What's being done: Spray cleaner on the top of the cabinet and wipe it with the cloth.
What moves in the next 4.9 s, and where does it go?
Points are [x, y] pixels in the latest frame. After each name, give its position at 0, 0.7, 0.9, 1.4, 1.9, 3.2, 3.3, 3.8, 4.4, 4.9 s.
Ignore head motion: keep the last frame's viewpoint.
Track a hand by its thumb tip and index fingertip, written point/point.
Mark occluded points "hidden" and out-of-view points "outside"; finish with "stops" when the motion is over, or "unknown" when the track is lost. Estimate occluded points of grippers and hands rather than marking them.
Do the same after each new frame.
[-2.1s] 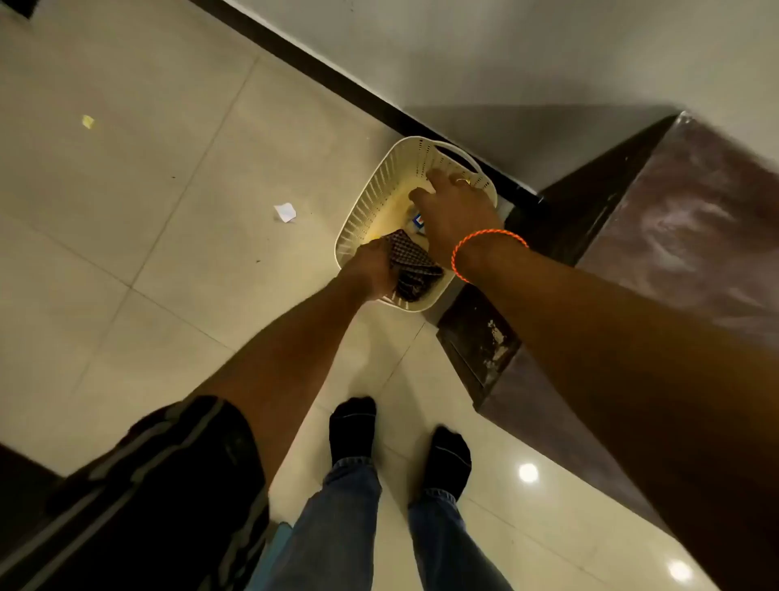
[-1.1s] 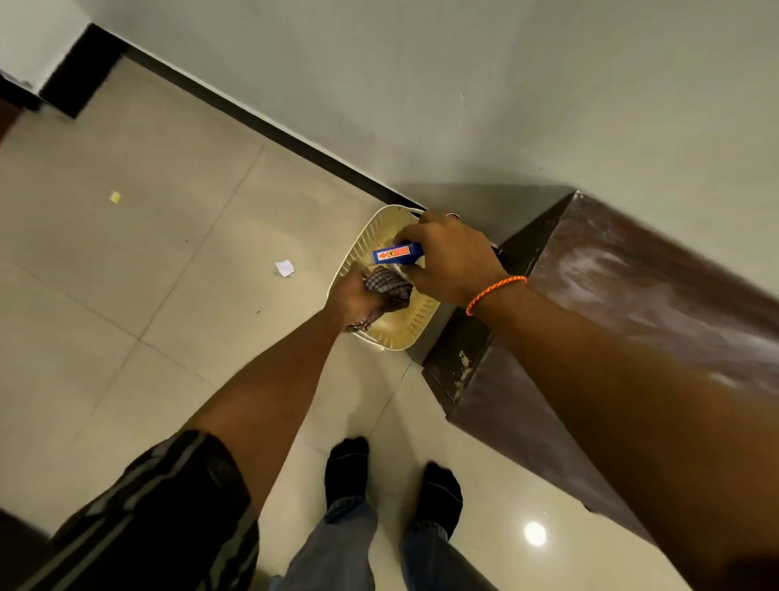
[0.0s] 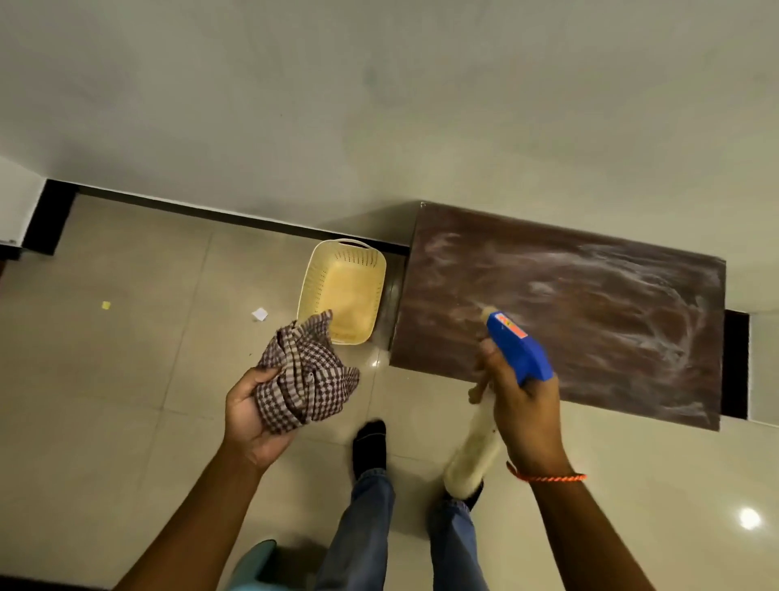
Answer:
brown and white checkered cloth: [306, 374] [342, 330] [345, 331] [350, 322] [349, 325] [371, 317] [370, 318] [372, 322] [373, 314] [429, 324]
clear spray bottle with blue trigger head: [492, 408] [465, 448] [463, 452] [463, 460] [492, 362] [503, 477] [509, 458] [534, 358] [509, 462] [528, 442]
left hand: [282, 372]/[304, 346] [310, 337]/[328, 309] [316, 337]/[328, 305] [321, 330]/[333, 299] [321, 330]/[337, 304] [347, 321]/[359, 293] [343, 322]/[360, 294] [350, 327]/[361, 297] [363, 319]/[369, 290] [445, 365]/[442, 323]
right hand: [479, 354]/[479, 344] [454, 378]/[458, 381] [449, 384]/[455, 385] [451, 387]/[457, 394] [499, 289]/[503, 301] [497, 402]/[500, 407] [507, 384]/[509, 388] [545, 291]/[552, 299] [508, 395]/[508, 387] [537, 384]/[539, 363]

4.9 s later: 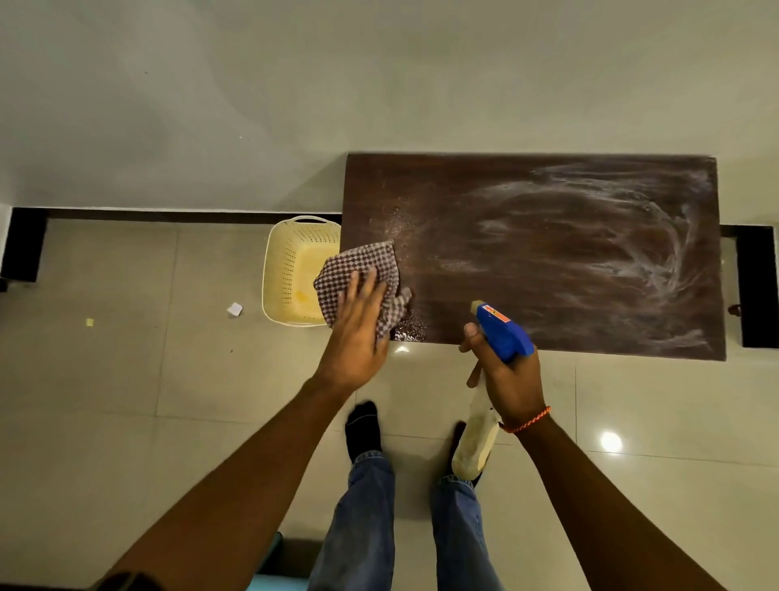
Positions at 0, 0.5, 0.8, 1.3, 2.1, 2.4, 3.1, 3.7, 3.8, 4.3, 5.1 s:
brown and white checkered cloth: [362, 284] [366, 278] [366, 214] [376, 193] [362, 245] [416, 279] [401, 287] [378, 194] [411, 186] [386, 263] [374, 214]
clear spray bottle with blue trigger head: [487, 400] [481, 395] [477, 357] [488, 332] [489, 360] [495, 371] [499, 374] [548, 395] [553, 397] [564, 412] [594, 418]
left hand: [386, 327]/[377, 281] [407, 308]/[378, 269] [403, 247]/[376, 208] [413, 228]/[390, 190] [397, 280]/[371, 239] [451, 314]/[428, 270] [446, 316]/[420, 272] [424, 213]/[390, 177] [453, 207]/[423, 168] [421, 284]/[393, 243] [409, 248]/[379, 210]
right hand: [473, 330]/[477, 306] [468, 333]/[472, 312] [465, 296]/[468, 274] [486, 272]/[490, 247] [485, 301]/[491, 275] [488, 311]/[488, 299] [475, 315]/[473, 318] [542, 345]/[530, 349] [549, 347]/[534, 356] [563, 364]/[548, 364] [590, 366]/[571, 357]

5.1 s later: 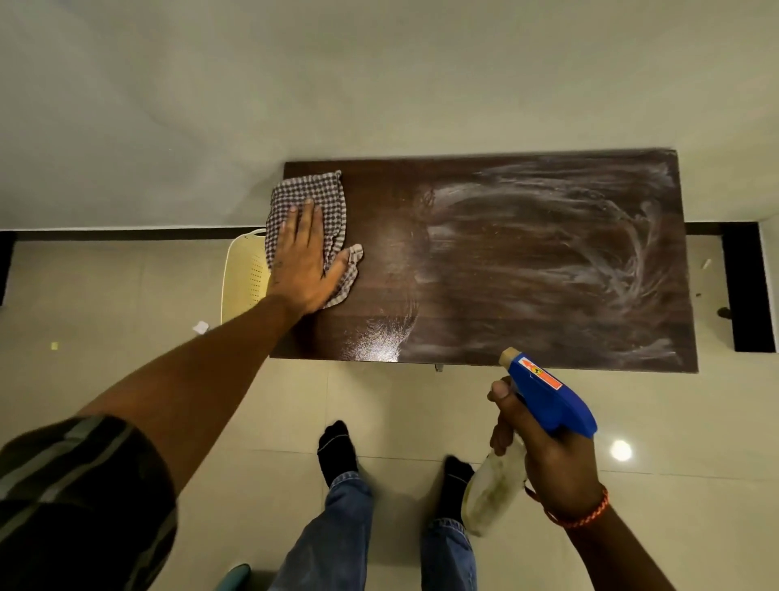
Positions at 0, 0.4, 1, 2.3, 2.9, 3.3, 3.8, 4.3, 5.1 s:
brown and white checkered cloth: [309, 224] [396, 291] [321, 203] [385, 255] [372, 193] [310, 282] [358, 324] [349, 405] [298, 338]
clear spray bottle with blue trigger head: [511, 453] [519, 454] [518, 446] [502, 421] [505, 432] [520, 421] [553, 440] [552, 409] [556, 365]
left hand: [348, 259]/[317, 219] [442, 323]/[413, 275] [371, 227]/[341, 188] [424, 288]/[399, 242] [391, 216]/[376, 174] [359, 316]/[321, 270] [346, 372]/[372, 325] [340, 414]/[336, 393] [282, 344]/[296, 319]
right hand: [505, 392]/[493, 380] [506, 388]/[506, 370] [507, 387]/[508, 360] [496, 356]/[504, 329] [497, 371]/[497, 339] [508, 358]/[512, 325] [542, 377]/[546, 344] [539, 320]/[544, 309] [549, 264]/[556, 271]

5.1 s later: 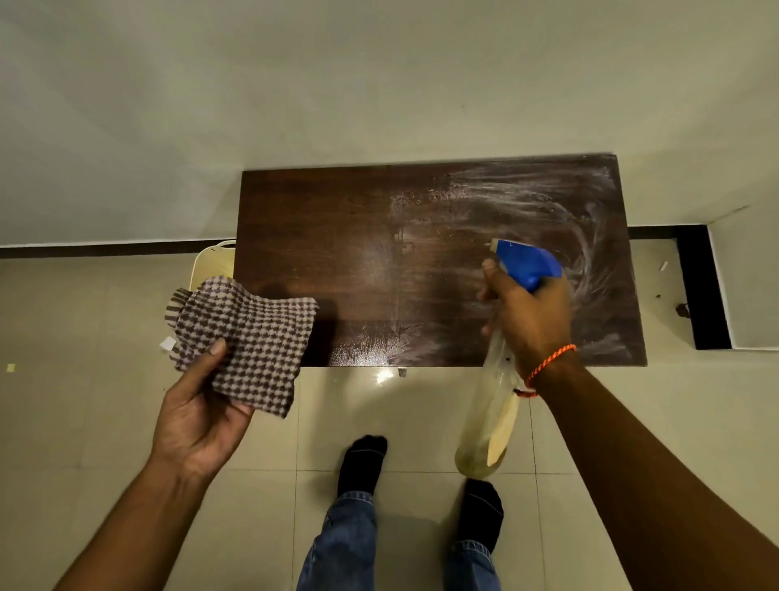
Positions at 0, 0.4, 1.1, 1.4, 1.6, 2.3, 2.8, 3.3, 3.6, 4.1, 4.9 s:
brown and white checkered cloth: [243, 342] [264, 305] [268, 303] [276, 281] [301, 247] [417, 322] [417, 196] [431, 319] [352, 254] [377, 193] [445, 295]
clear spray bottle with blue trigger head: [502, 359] [516, 457] [535, 439] [547, 353] [541, 376] [544, 427] [552, 405] [567, 413] [567, 406] [578, 392] [604, 404]
left hand: [228, 349]/[240, 323] [261, 325]/[260, 293] [277, 317]/[262, 293] [285, 293]/[268, 268] [314, 272]/[291, 232] [456, 344]/[430, 299] [447, 198]/[424, 165] [460, 344]/[443, 298] [379, 266]/[358, 227] [414, 188]/[373, 168] [485, 301]/[451, 270]
right hand: [491, 260]/[497, 267] [501, 361]/[505, 349] [530, 345]/[534, 335] [546, 265]/[559, 252] [541, 299]/[547, 286] [539, 357]/[539, 346] [545, 347]/[549, 322] [563, 345]/[560, 329] [555, 346]/[562, 322] [571, 329]/[575, 310] [592, 335]/[595, 320]

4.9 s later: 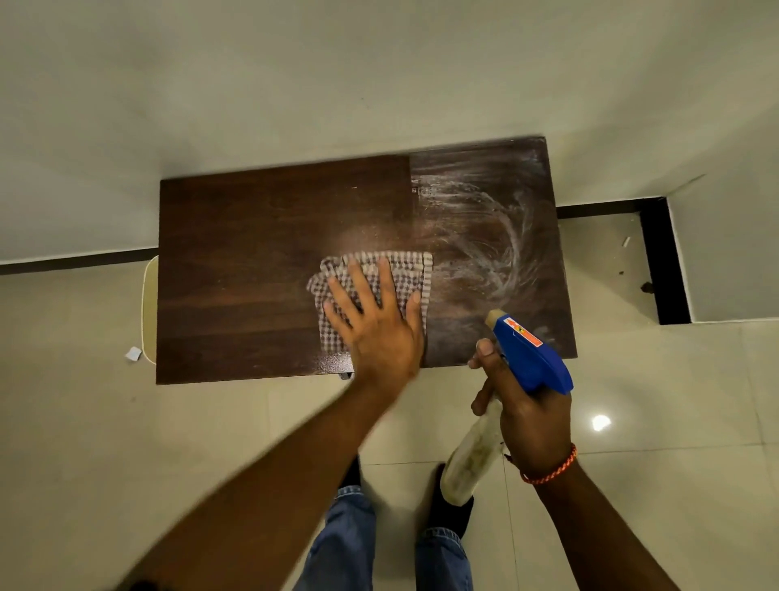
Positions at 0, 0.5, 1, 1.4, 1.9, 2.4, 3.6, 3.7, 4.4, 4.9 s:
brown and white checkered cloth: [372, 300] [361, 231] [264, 205] [217, 217] [356, 197] [390, 358] [327, 321] [325, 326] [280, 345] [387, 321]
clear spray bottle with blue trigger head: [492, 417] [482, 419] [479, 414] [452, 397] [487, 272] [502, 277] [503, 301] [498, 296] [537, 424] [558, 489]
left hand: [412, 303]/[378, 273] [400, 222]/[363, 195] [292, 200]/[261, 174] [263, 207]/[228, 185] [395, 190]/[360, 163] [433, 355]/[393, 330] [347, 396]/[346, 291] [340, 388]/[345, 300] [257, 347]/[280, 319] [438, 335]/[411, 287]
right hand: [483, 345]/[487, 329] [482, 353]/[490, 324] [472, 351]/[481, 319] [448, 324]/[453, 294] [478, 200]/[480, 208] [498, 209]/[499, 213] [494, 198]/[502, 213] [492, 192]/[497, 214] [526, 332]/[538, 337] [547, 402]/[555, 402]

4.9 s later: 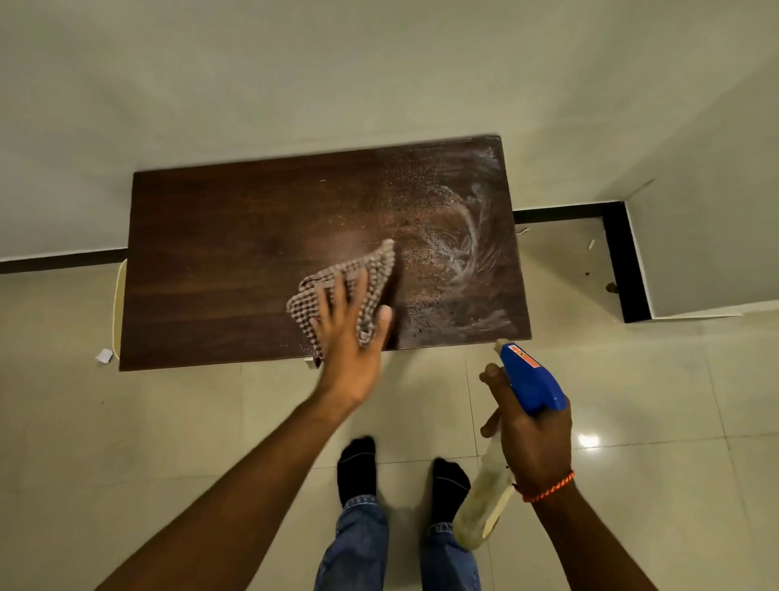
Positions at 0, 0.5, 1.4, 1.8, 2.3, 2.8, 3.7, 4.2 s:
brown and white checkered cloth: [342, 297] [414, 310] [419, 230] [362, 286] [370, 201] [458, 174] [480, 260] [466, 171]
clear spray bottle with blue trigger head: [500, 451] [521, 453] [563, 414] [602, 435] [586, 415] [608, 398] [629, 429] [605, 388]
left hand: [390, 309]/[366, 266] [461, 328]/[437, 288] [465, 240]/[445, 204] [403, 298]/[382, 262] [420, 201]/[394, 171] [509, 176]/[483, 143] [535, 266]/[510, 223] [513, 183]/[499, 142]
right hand: [491, 369]/[499, 370] [517, 374]/[525, 375] [563, 350]/[555, 336] [610, 374]/[602, 344] [587, 363]/[579, 334] [613, 345]/[613, 317] [630, 380]/[639, 345] [627, 346]/[616, 315]

